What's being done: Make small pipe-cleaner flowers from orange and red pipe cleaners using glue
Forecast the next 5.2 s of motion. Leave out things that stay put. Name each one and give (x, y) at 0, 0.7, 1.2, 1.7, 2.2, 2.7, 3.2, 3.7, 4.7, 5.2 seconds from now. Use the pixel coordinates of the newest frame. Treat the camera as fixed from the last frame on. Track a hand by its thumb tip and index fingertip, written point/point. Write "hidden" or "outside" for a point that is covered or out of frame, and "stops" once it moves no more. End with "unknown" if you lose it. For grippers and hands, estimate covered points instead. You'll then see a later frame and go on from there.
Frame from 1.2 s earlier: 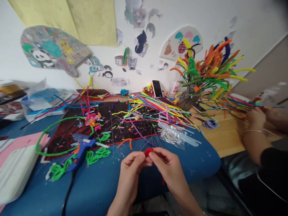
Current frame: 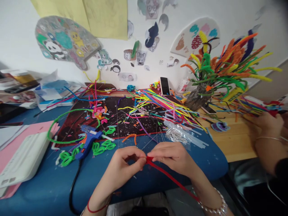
red pipe cleaner: (150, 161) (152, 164) (149, 155) (151, 160) (149, 162) (145, 150) (143, 152) (141, 158) (144, 151) (135, 129)
left hand: (146, 157)/(146, 166) (147, 161)/(150, 167) (143, 156)/(145, 159) (145, 159)/(149, 163) (145, 158)/(148, 162) (141, 151)/(144, 153) (137, 154)/(142, 151) (132, 164)/(139, 159) (141, 152)/(144, 153) (132, 127)/(136, 134)
right hand: (153, 157)/(145, 157) (156, 160)/(149, 163) (149, 153)/(145, 157) (151, 157)/(149, 161) (150, 156)/(145, 160) (146, 151)/(144, 155) (142, 153)/(143, 157) (141, 159)/(143, 166) (143, 154)/(142, 161) (137, 132)/(140, 132)

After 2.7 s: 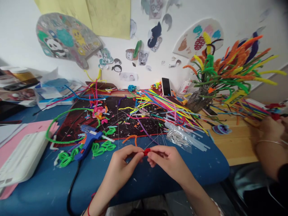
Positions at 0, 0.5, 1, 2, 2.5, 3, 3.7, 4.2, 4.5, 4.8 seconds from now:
red pipe cleaner: (147, 152) (145, 155) (143, 161) (145, 154) (137, 131) (138, 81) (136, 91) (137, 91) (136, 93) (136, 94)
left hand: (142, 153)/(145, 156) (139, 156)/(143, 154) (133, 167)/(141, 163) (142, 154)/(145, 156) (135, 129)/(138, 136) (138, 83)/(142, 91) (136, 90)/(138, 92) (136, 92)/(138, 91) (136, 92)/(136, 92) (137, 92)/(137, 93)
right hand: (147, 154)/(145, 157) (144, 155)/(144, 160) (143, 162)/(145, 169) (145, 157)/(143, 164) (140, 135)/(142, 134) (144, 85)/(141, 86) (140, 92)/(137, 93) (141, 92)/(138, 94) (140, 93)/(138, 95) (139, 94)/(138, 97)

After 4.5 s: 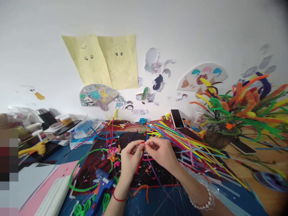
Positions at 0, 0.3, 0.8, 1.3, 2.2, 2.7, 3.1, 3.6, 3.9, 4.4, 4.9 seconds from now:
red pipe cleaner: (144, 145) (144, 146) (140, 143) (138, 142) (118, 176) (114, 187) (120, 190) (126, 189) (128, 185) (131, 189) (138, 195)
left hand: (143, 144)/(144, 143) (144, 145)/(144, 145) (137, 139)/(137, 139) (137, 139)/(136, 140) (118, 179)/(116, 177) (110, 186)/(111, 184) (116, 187)/(116, 188) (126, 194)/(124, 187) (127, 187)/(126, 185) (131, 190)/(130, 188) (133, 199)/(134, 196)
right hand: (147, 146)/(145, 148) (146, 147)/(146, 149) (140, 153)/(139, 151) (144, 145)/(145, 152) (130, 169)/(128, 171) (121, 194)/(119, 199) (126, 187)/(123, 200) (131, 185)/(129, 184) (133, 186)/(131, 187) (136, 194)/(135, 195) (140, 196)/(141, 196)

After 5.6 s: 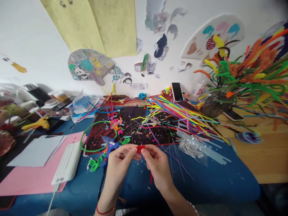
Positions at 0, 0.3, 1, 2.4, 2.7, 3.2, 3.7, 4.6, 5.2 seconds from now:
red pipe cleaner: (141, 148) (143, 147) (143, 150) (144, 150) (144, 148) (148, 145) (150, 144) (142, 146) (140, 165)
left hand: (137, 149)/(138, 148) (137, 148)/(137, 147) (143, 155)/(144, 149) (140, 151)/(141, 160) (140, 147)/(141, 151) (144, 147)/(146, 146) (147, 144)/(150, 144) (139, 148)/(140, 146) (136, 164)/(138, 164)
right hand: (142, 148)/(141, 150) (143, 149)/(142, 152) (146, 148)/(148, 153) (145, 152)/(143, 153) (145, 150)/(142, 151) (150, 148)/(148, 150) (152, 144)/(151, 144) (143, 149)/(144, 148) (146, 169)/(144, 170)

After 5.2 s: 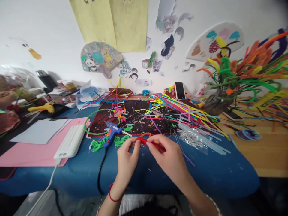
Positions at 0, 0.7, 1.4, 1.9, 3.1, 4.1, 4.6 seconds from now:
red pipe cleaner: (144, 141) (97, 156) (71, 142) (112, 129) (119, 132) (118, 133) (117, 134)
blue hot glue gun: (113, 131) (113, 131) (113, 124) (154, 135) (144, 146) stops
left hand: (139, 141)/(141, 143) (93, 156)/(94, 157) (72, 144)/(72, 146) (111, 132)/(113, 133) (117, 136)/(115, 136) stops
right hand: (150, 142)/(148, 143) (122, 139)/(123, 146) (113, 132)/(114, 138) (146, 139)/(145, 139) (137, 147)/(136, 148) stops

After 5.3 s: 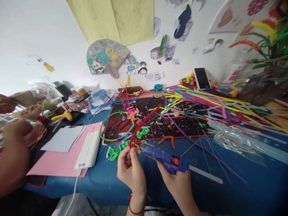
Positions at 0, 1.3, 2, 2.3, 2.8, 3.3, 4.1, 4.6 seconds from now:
red pipe cleaner: (133, 143) (73, 166) (108, 158) (121, 152) (144, 155) (145, 151) (153, 149) (157, 154)
blue hot glue gun: (166, 158) (168, 150) (134, 123) (136, 132) stops
left hand: (132, 148)/(131, 148) (81, 168)/(80, 172) (107, 164)/(105, 162) (121, 157)/(119, 155) (141, 155)/(140, 156) (143, 151)/(141, 151) (150, 152)/(147, 151) (152, 153)/(150, 153)
right hand: (160, 158)/(158, 159) (157, 153)/(159, 161) (128, 126)/(137, 132) (148, 126)/(155, 136) (149, 148)/(142, 149) (152, 150)/(149, 148) (157, 150)/(154, 151) (162, 155)/(159, 155)

